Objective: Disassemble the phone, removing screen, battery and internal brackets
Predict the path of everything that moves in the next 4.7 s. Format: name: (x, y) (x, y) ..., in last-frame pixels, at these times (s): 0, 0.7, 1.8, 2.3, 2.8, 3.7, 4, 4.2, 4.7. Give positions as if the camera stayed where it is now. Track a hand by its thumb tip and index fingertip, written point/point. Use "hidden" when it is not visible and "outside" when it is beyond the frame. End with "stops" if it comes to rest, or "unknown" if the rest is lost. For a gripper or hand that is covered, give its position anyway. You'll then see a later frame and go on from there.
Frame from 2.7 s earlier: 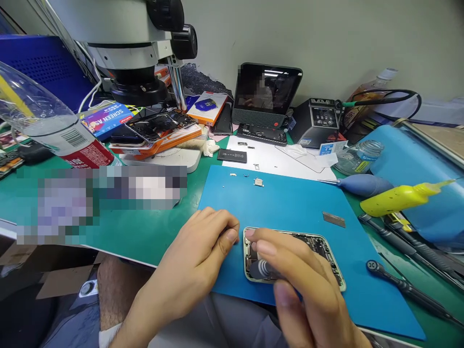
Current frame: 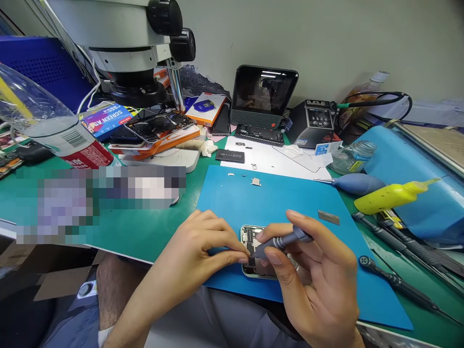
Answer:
silver-gray precision screwdriver: (283, 241) (278, 245) (270, 262) (264, 268) (279, 256) (328, 236) (339, 239) (343, 239) (350, 245)
left hand: (247, 253)/(246, 261) (244, 248)/(241, 258) (245, 247)/(241, 256) (248, 251)/(240, 254) (240, 236)/(235, 253) (251, 255)/(249, 262) (261, 279)/(257, 288) (256, 270)/(254, 276) (261, 265)/(256, 273)
right hand: (270, 249)/(282, 217) (268, 255)/(280, 218) (263, 257)/(258, 242) (276, 280)/(255, 261) (264, 262)/(275, 228) (320, 235)/(355, 206) (331, 235)/(362, 207) (334, 235)/(366, 207) (346, 240)/(379, 211)

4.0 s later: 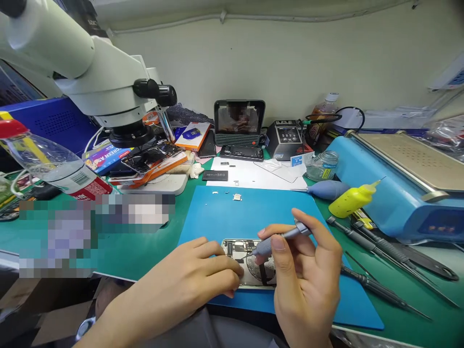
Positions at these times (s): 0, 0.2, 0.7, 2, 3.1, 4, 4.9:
small black and silver speaker module: hidden hidden hidden (208, 234) (202, 198) hidden (198, 198)
left hand: (234, 285)/(230, 294) (231, 278)/(229, 284) (235, 273)/(231, 281) (200, 230)/(211, 231) (201, 199)/(203, 197) (217, 206)/(221, 210) (211, 230)/(219, 232)
right hand: (276, 237)/(291, 212) (278, 237)/(293, 211) (286, 240)/(301, 214) (284, 236)/(297, 212) (286, 237)/(295, 212) (285, 235)/(294, 211) (273, 230)/(286, 207)

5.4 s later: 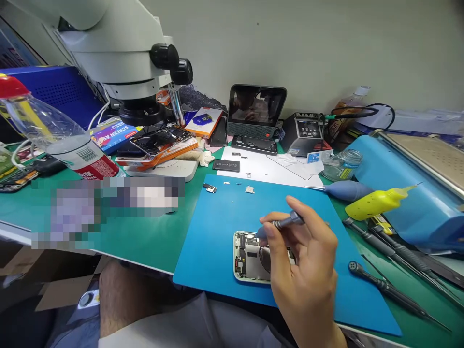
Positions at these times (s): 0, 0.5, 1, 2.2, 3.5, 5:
silver-gray precision screwdriver: (277, 225) (259, 217) (258, 218) (263, 222) (427, 267) (457, 266)
right hand: (268, 228)/(289, 198) (247, 221)/(256, 191) (245, 222)/(251, 197) (251, 228)/(265, 194) (416, 251)/(462, 242) (442, 274)/outside

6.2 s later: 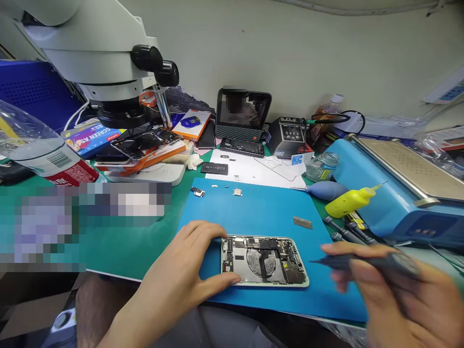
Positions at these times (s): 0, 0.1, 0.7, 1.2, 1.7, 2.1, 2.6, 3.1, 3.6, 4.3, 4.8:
dark precision screwdriver: (305, 246) (299, 243) (245, 230) (236, 243) (243, 239) (259, 235) (279, 228) (285, 231) stops
left hand: (229, 272)/(228, 239) (227, 267)/(229, 240) (230, 270)/(232, 244) (231, 268)/(230, 244) (231, 268)/(230, 244) (222, 250)/(229, 246) (218, 234)/(218, 246) (235, 239)/(236, 246) (233, 238)/(235, 249) (227, 233)/(231, 244) (232, 243)/(233, 249)

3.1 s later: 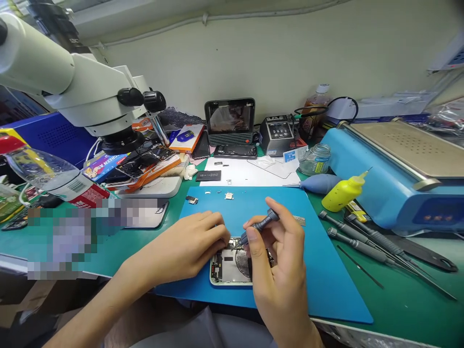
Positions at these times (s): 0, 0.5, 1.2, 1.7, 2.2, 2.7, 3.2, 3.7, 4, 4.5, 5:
dark precision screwdriver: (257, 227) (258, 229) (256, 226) (257, 226) (259, 229) (277, 236) (280, 238) (278, 237) (277, 237) (279, 235) (286, 240)
small dark rectangular phone component: hidden hidden (218, 246) (219, 248) (219, 252) (235, 218) (246, 194) stops
left hand: (222, 240)/(224, 247) (220, 239)/(224, 249) (213, 235)/(217, 245) (219, 244)/(220, 250) (219, 251)/(225, 256) (246, 202)/(248, 203) (247, 191)/(246, 193) (240, 188)/(244, 191) (238, 188)/(244, 193) (231, 182)/(235, 187) (215, 250)/(220, 224)
right hand: (251, 231)/(265, 199) (254, 233)/(265, 202) (254, 229)/(266, 199) (254, 230)/(266, 199) (257, 232)/(269, 201) (274, 239)/(292, 208) (279, 238)/(293, 209) (278, 237)/(292, 208) (277, 237)/(291, 209) (277, 236)/(291, 206) (278, 232)/(321, 204)

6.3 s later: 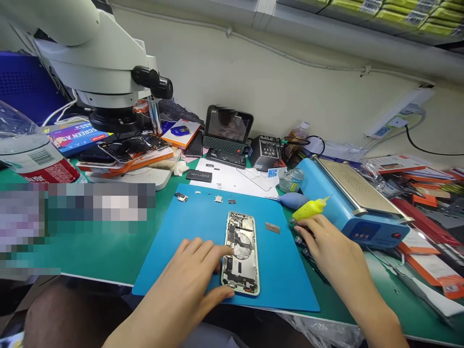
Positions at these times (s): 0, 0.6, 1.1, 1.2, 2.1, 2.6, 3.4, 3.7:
opened phone chassis: (241, 252) (245, 244) stops
silver-gray precision screwdriver: hidden (313, 251) (262, 258) (257, 258) (245, 265) (253, 256) (257, 255) (249, 268)
dark precision screwdriver: (306, 251) (318, 263) stops
left hand: (224, 286)/(231, 260) (235, 287)/(225, 269) (235, 283)/(236, 261) (236, 279)/(236, 263) (230, 276)/(232, 267) (229, 275)/(233, 272) (223, 253)/(225, 266) (189, 224)/(189, 230)
right hand: (300, 224)/(298, 227) (297, 250)/(315, 229) (249, 261)/(262, 238) (243, 264)/(256, 239) (247, 271)/(246, 245) (244, 264)/(256, 235) (247, 260)/(255, 236) (241, 268)/(244, 252)

